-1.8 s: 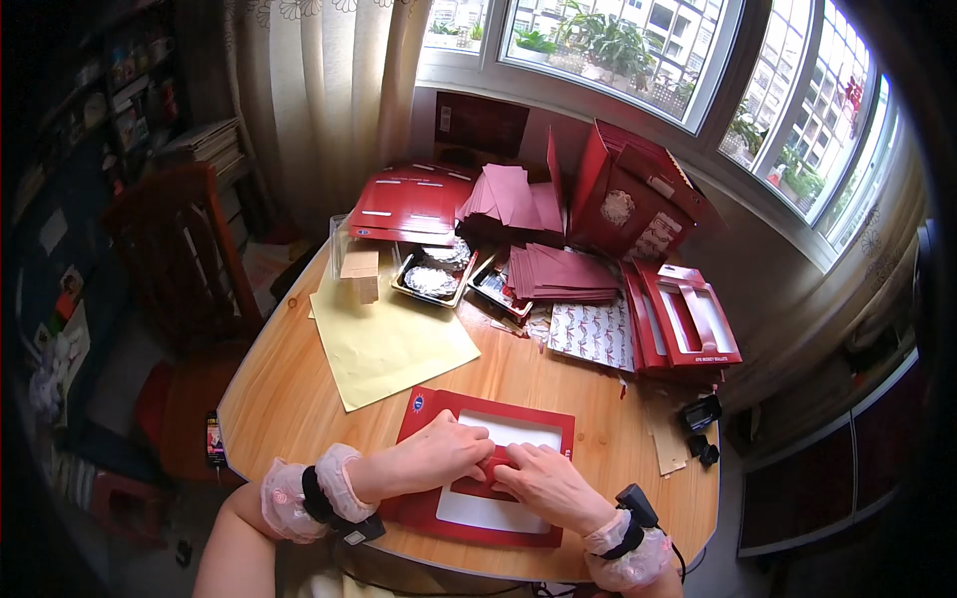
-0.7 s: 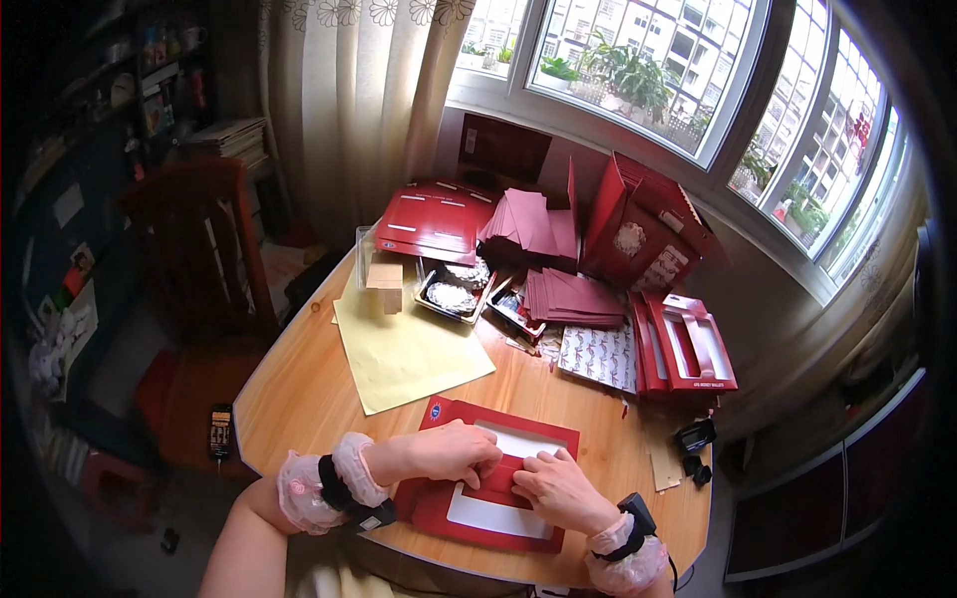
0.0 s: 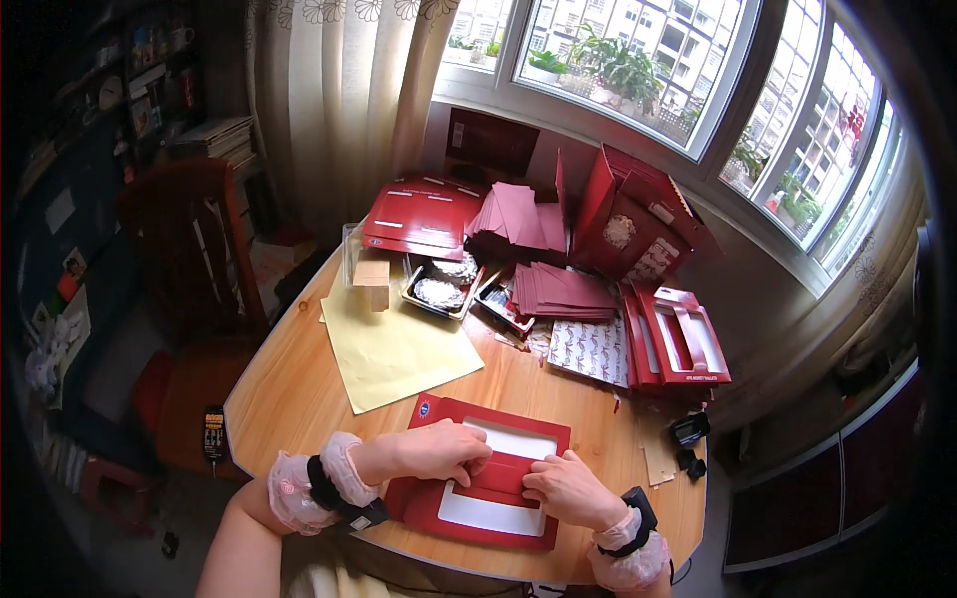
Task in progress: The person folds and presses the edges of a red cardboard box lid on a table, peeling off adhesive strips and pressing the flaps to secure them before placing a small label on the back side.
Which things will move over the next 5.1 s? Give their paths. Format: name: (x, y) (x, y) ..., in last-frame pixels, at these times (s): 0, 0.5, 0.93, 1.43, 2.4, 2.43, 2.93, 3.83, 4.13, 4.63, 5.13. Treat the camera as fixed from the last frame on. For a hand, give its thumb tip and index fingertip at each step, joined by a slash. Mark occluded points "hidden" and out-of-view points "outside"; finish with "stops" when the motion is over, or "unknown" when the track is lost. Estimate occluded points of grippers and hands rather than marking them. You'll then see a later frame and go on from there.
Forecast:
red cardboard box with two white windows: (487, 475) (487, 475) (486, 473) (497, 480) (532, 428) (532, 428) (522, 429) (506, 449) (510, 453) stops
left hand: (466, 481)/(470, 466) (467, 480)/(470, 468) (468, 477)/(472, 461) (484, 452)/(487, 439) (489, 399)/(476, 362) (488, 398)/(477, 362) (465, 397)/(464, 363) (466, 394)/(462, 373) (476, 399)/(470, 382) (482, 402)/(485, 387) (489, 411)/(491, 389)
right hand: (526, 490)/(535, 493) (509, 484)/(518, 478) (502, 489)/(514, 478) (503, 494)/(516, 466) (530, 444)/(560, 446) (530, 444)/(559, 446) (589, 415)/(622, 389) (569, 432)/(585, 411) (578, 434)/(597, 391) (531, 429)/(514, 383) (507, 418)/(513, 381)

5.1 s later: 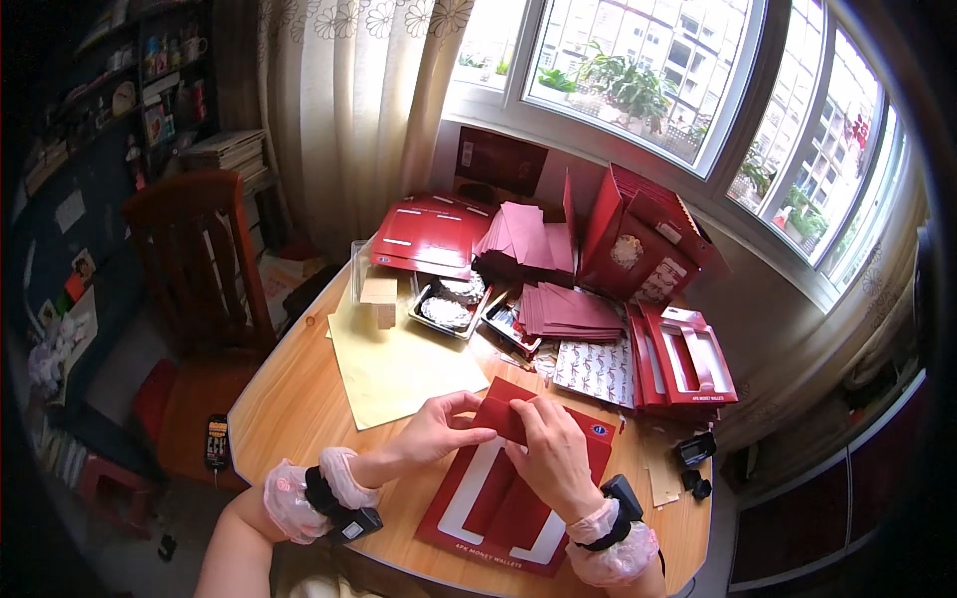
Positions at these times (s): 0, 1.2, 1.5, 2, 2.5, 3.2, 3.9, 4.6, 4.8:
red cardboard box with two white windows: (513, 480) (511, 487) (512, 486) (505, 484) (492, 484) (498, 476) (482, 474) (487, 485) (494, 500)
left hand: (492, 431)/(495, 409) (500, 433)/(501, 412) (500, 438)/(502, 408) (492, 436)/(490, 415) (491, 432)/(491, 417) (483, 427)/(483, 419) (476, 429)/(474, 416) (485, 441)/(484, 433) (496, 456)/(499, 446)
right hand: (510, 438)/(516, 401) (504, 443)/(518, 416) (504, 443)/(517, 419) (503, 446)/(530, 420) (519, 453)/(538, 411) (538, 458)/(541, 430) (549, 453)/(559, 431) (522, 461)/(530, 444) (504, 455)/(511, 444)

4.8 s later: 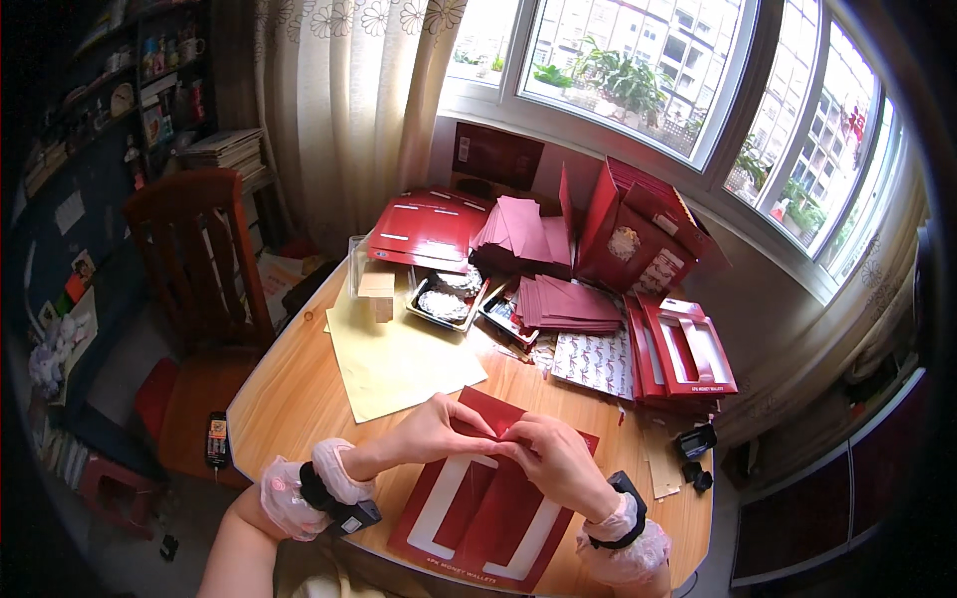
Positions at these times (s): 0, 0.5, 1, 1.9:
red cardboard box with two white windows: (492, 492) (483, 482) (472, 470) (483, 476)
left hand: (493, 447)/(497, 437) (481, 429)/(484, 426) (465, 415)/(467, 410) (483, 427)/(484, 423)
right hand: (501, 446)/(508, 435) (530, 446)/(537, 441) (564, 446)/(569, 440) (521, 447)/(530, 434)

